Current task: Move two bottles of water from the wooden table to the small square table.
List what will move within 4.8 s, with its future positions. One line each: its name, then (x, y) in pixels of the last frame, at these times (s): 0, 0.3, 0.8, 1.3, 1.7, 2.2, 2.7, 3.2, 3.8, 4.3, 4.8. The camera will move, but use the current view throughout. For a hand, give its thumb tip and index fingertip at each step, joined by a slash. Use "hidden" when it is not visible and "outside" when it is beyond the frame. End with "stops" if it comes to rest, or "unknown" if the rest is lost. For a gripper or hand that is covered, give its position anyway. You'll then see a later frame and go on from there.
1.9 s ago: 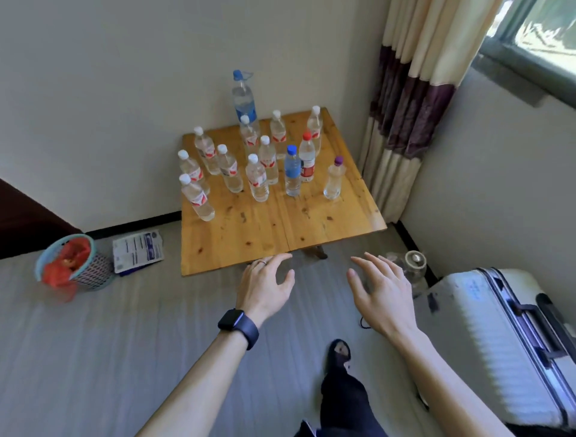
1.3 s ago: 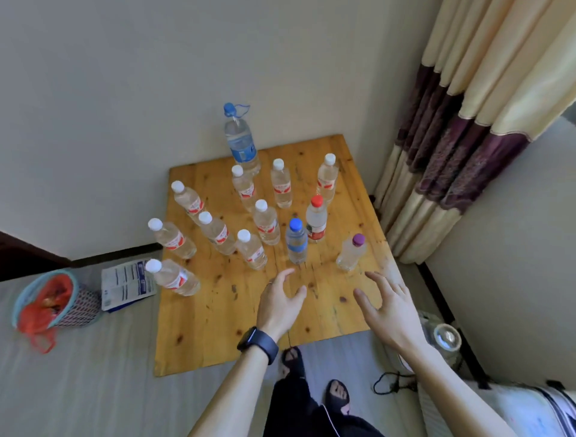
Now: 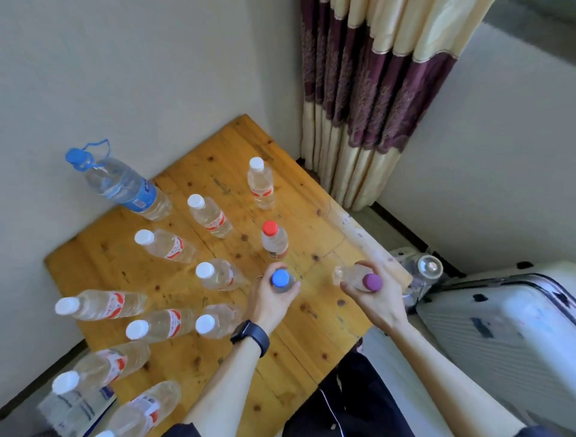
small blue-capped water bottle: (281, 281) (355, 305) outside outside hidden hidden hidden hidden hidden hidden hidden
purple-capped clear bottle: (356, 278) (429, 352) outside outside hidden hidden hidden hidden hidden hidden hidden
left hand: (300, 283)/(289, 269) (380, 319)/(374, 301) outside unknown
right hand: (341, 281)/(356, 266) (438, 356)/(437, 343) outside outside unknown

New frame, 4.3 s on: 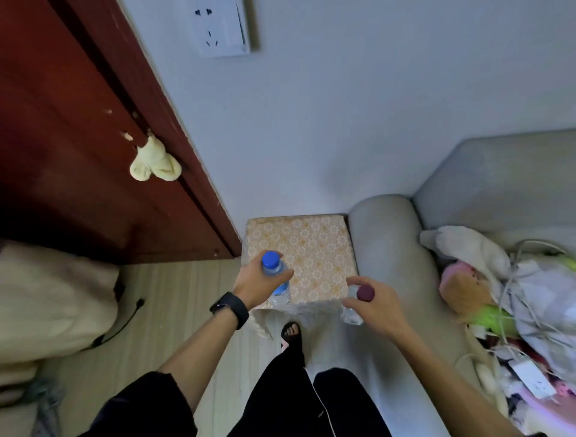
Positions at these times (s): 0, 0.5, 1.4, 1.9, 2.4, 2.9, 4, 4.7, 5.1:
small blue-capped water bottle: (276, 277) (300, 229) (308, 238) (321, 204) (323, 199) (323, 200) hidden hidden hidden
purple-capped clear bottle: (357, 304) (346, 242) (344, 249) (341, 207) (340, 201) (339, 201) hidden hidden hidden
left hand: (292, 268)/(282, 254) (313, 230)/(303, 224) (319, 247)/(303, 236) (329, 213)/(319, 203) (329, 209)/(316, 201) (321, 215)/(312, 200) outside unknown
right hand: (344, 302)/(345, 282) (335, 243)/(341, 234) (332, 251)/(349, 246) (331, 210)/(343, 204) (330, 207)/(337, 201) (333, 220)/(345, 212) (97, 366)/(78, 363) unknown

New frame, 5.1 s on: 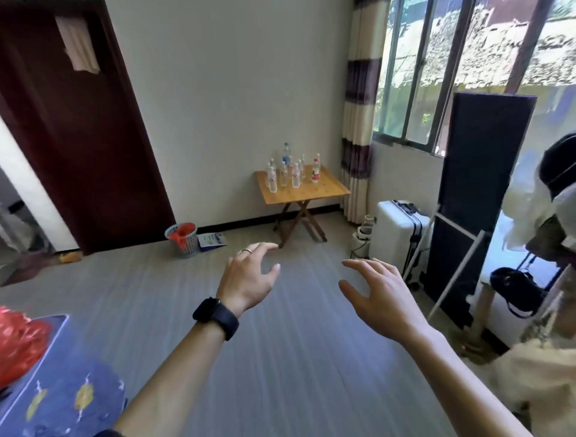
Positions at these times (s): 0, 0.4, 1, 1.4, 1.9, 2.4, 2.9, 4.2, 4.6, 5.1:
red-capped water bottle: (316, 170) (316, 170) (316, 170) (316, 170) (316, 170) (316, 170) (316, 170) (308, 177) stops
left hand: (277, 264)/(276, 247) (295, 186)/(293, 175) (286, 157)/(285, 151) (297, 151)/(296, 147) (295, 155)/(294, 153) (298, 163)/(297, 163) (301, 164)/(292, 163) (301, 171)/(294, 171) (304, 172)/(294, 171) (302, 173)/(299, 172)
right hand: (341, 281)/(344, 260) (346, 188)/(347, 178) (319, 157)/(319, 152) (321, 148)/(323, 143) (316, 147)/(317, 145) (311, 159)/(312, 159) (314, 161)/(315, 162) (306, 173)/(308, 170) stops

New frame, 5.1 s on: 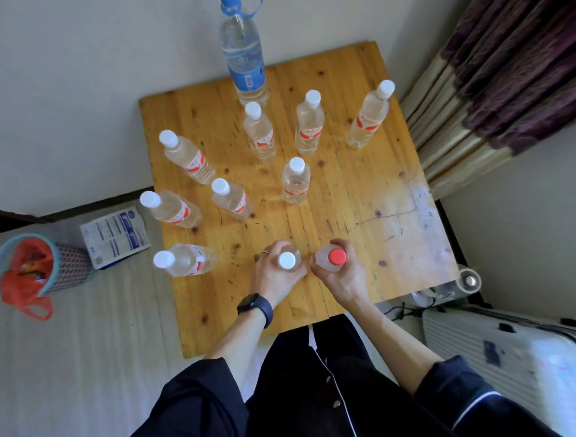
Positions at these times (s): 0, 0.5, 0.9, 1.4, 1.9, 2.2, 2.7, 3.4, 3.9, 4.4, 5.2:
red-capped water bottle: (328, 258) (365, 289) outside outside hidden hidden hidden hidden hidden hidden hidden
white-capped red-label water bottle: (288, 259) (305, 258) (457, 358) outside hidden hidden hidden hidden hidden hidden outside
left hand: (307, 264)/(293, 247) (326, 271)/(316, 253) (498, 422)/(499, 382) outside unknown
right hand: (311, 265)/(330, 243) (349, 295)/(372, 277) outside outside unknown

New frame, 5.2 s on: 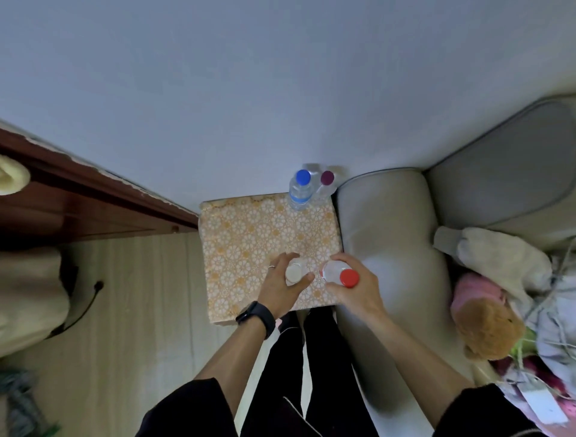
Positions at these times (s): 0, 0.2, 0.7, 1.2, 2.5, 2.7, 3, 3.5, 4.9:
red-capped water bottle: (338, 273) (333, 272) (333, 274) (338, 241) (332, 207) (330, 208) (331, 209) (336, 205) hidden
white-capped red-label water bottle: (296, 271) (297, 275) (293, 277) (305, 242) (306, 210) (304, 210) (306, 211) (310, 210) hidden
left hand: (312, 274)/(300, 257) (313, 276)/(302, 260) (307, 291)/(285, 257) (317, 255)/(300, 229) (314, 222)/(297, 202) (312, 223)/(295, 201) (313, 226)/(294, 200) (301, 238)/(291, 212) unknown
right hand: (325, 289)/(330, 261) (321, 287)/(324, 259) (311, 279)/(339, 259) (323, 247)/(341, 233) (318, 219)/(331, 200) (316, 219)/(333, 202) (318, 226)/(333, 200) (338, 247)/(337, 226) unknown

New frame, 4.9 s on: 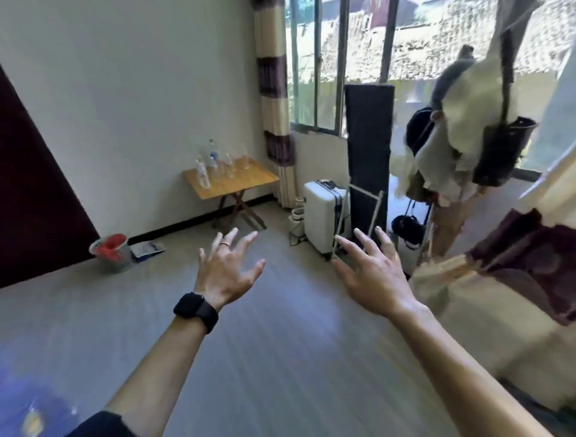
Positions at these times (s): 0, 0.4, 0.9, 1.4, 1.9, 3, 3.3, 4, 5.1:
white-capped red-label water bottle: (203, 176) (203, 176) (203, 176) (203, 176) (203, 176) (202, 170) (203, 178) (205, 187) (209, 190)
left hand: (262, 260)/(254, 233) (207, 200)/(202, 182) (212, 155)/(208, 144) (199, 149)/(195, 141) (205, 153)/(202, 148) (204, 155)/(199, 154) (206, 160)/(196, 159) (207, 168)/(202, 168) (211, 171)/(205, 170)
right hand: (335, 262)/(338, 235) (258, 191)/(263, 176) (251, 143)/(252, 133) (229, 140)/(230, 133) (230, 144)/(231, 142) (216, 148)/(217, 147) (213, 153)/(213, 150) (209, 163)/(211, 161) (211, 169)/(214, 167)

